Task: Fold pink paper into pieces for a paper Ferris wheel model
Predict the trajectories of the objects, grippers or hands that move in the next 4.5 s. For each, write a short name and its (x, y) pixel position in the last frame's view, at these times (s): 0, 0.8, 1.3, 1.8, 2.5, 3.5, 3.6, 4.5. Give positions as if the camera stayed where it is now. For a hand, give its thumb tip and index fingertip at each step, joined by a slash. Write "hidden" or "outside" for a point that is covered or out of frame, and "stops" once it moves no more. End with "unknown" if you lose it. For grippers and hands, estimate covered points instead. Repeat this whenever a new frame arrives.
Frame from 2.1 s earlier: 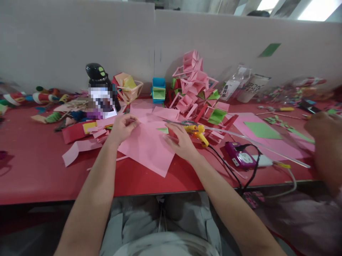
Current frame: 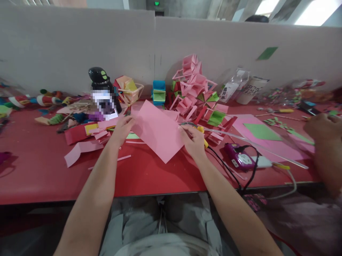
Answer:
pink paper sheet: (158, 131) (154, 124) (151, 133) (159, 145) (162, 145) (150, 161) (148, 162) (155, 163)
left hand: (139, 118)/(139, 121) (142, 121)/(141, 121) (143, 118)/(143, 123) (148, 118)/(157, 126) (174, 152)/(176, 135) (119, 143)/(119, 147) (115, 147)/(115, 147) (149, 146)/(151, 137)
right hand: (180, 129)/(177, 129) (177, 128)/(176, 133) (168, 136)/(162, 134) (177, 128)/(160, 132) (176, 125)/(159, 132) unknown

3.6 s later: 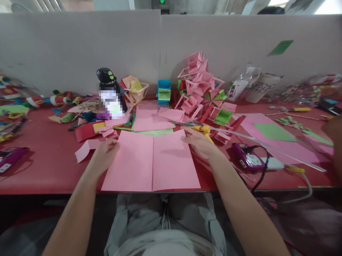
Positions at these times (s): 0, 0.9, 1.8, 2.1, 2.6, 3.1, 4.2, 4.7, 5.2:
pink paper sheet: (153, 161) (160, 162) (160, 161) (160, 158) (159, 151) (159, 145) (158, 138) stops
left hand: (122, 145)/(121, 145) (154, 145)/(156, 136) unknown
right hand: (182, 136)/(180, 128) (185, 145)/(178, 143) (187, 149)/(180, 145) (183, 148)/(178, 143) (182, 144)/(178, 138) (188, 141)/(181, 135) (180, 141)/(175, 134) (181, 140)/(176, 135) (181, 140)/(177, 136)

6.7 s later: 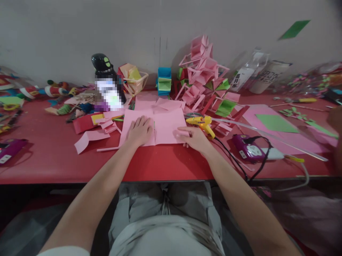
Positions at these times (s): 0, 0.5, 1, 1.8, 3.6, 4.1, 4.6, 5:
pink paper sheet: (168, 127) (173, 126) (171, 121) (161, 114) (162, 119) (163, 120) stops
left hand: (150, 127)/(150, 120) (150, 127)/(150, 119) (149, 117)/(152, 120) (154, 115)/(153, 107) (156, 113)/(149, 103) (152, 110)/(145, 102) (152, 109)/(145, 105) (152, 108)/(145, 106)
right hand: (177, 136)/(176, 130) (183, 135)/(179, 131) (181, 129)/(178, 119) (174, 111)/(172, 103) (170, 112)/(166, 113) (169, 117)/(170, 113) (170, 111)/(169, 117) (170, 115)/(172, 115)

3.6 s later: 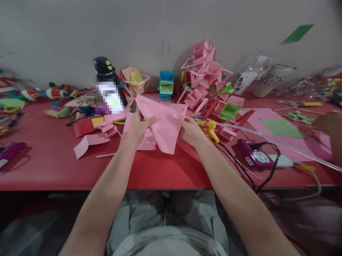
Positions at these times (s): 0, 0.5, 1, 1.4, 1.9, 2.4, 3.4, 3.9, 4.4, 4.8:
left hand: (158, 117)/(151, 107) (154, 114)/(147, 106) (154, 113)/(146, 109) (154, 112)/(147, 110) (155, 113)/(147, 110) (157, 114)/(148, 112) (156, 113)/(149, 112) (146, 111)/(141, 108) (143, 109)/(139, 107) (142, 110)/(139, 107)
right hand: (173, 117)/(168, 117) (171, 121)/(172, 117) (173, 115)/(172, 121) (173, 119)/(175, 119) (171, 123)/(173, 116) stops

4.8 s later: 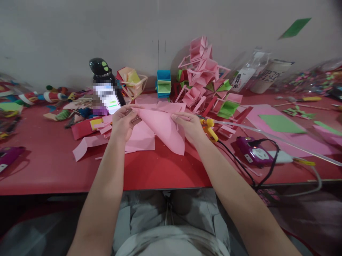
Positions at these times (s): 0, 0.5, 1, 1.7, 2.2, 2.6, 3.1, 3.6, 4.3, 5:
pink paper sheet: (164, 127) (164, 126) (164, 127) (163, 127) (164, 126) (164, 124) (164, 126) (165, 125) (166, 124) (169, 120)
left hand: (140, 110)/(136, 108) (139, 109)/(135, 108) (138, 108)/(136, 107) (135, 106)/(135, 106) (137, 105)/(139, 106) (142, 108)/(140, 110) (134, 105)/(134, 110) (148, 110)/(144, 116) (150, 112)/(148, 119) (161, 117)/(158, 124)
right hand: (172, 117)/(172, 115) (171, 117)/(172, 114) (171, 117)/(171, 115) (170, 118)/(170, 115) (171, 116)/(172, 114) (171, 116)/(172, 114) (170, 117)/(170, 115) (172, 115)/(172, 114) (173, 114)/(174, 112) (179, 110)/(179, 108)

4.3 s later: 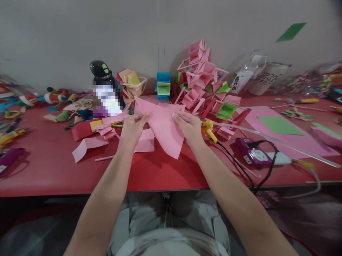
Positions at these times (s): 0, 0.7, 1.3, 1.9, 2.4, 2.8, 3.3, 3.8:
pink paper sheet: (165, 126) (168, 121) (167, 116) (171, 112) (170, 106) (161, 114) (158, 138) (162, 169)
left hand: (150, 114)/(147, 120) (160, 119)/(157, 125) (159, 122)/(158, 126) (165, 125)/(161, 131) (158, 121)/(157, 126) (144, 114)/(144, 117) (147, 130)/(146, 131) (157, 148)/(154, 151)
right hand: (172, 115)/(173, 114) (178, 112)/(178, 110) (181, 111)/(181, 108) (187, 108)/(187, 105) (186, 109)/(187, 106) (171, 120)/(174, 114) (191, 103)/(171, 118) (163, 144)/(165, 151)

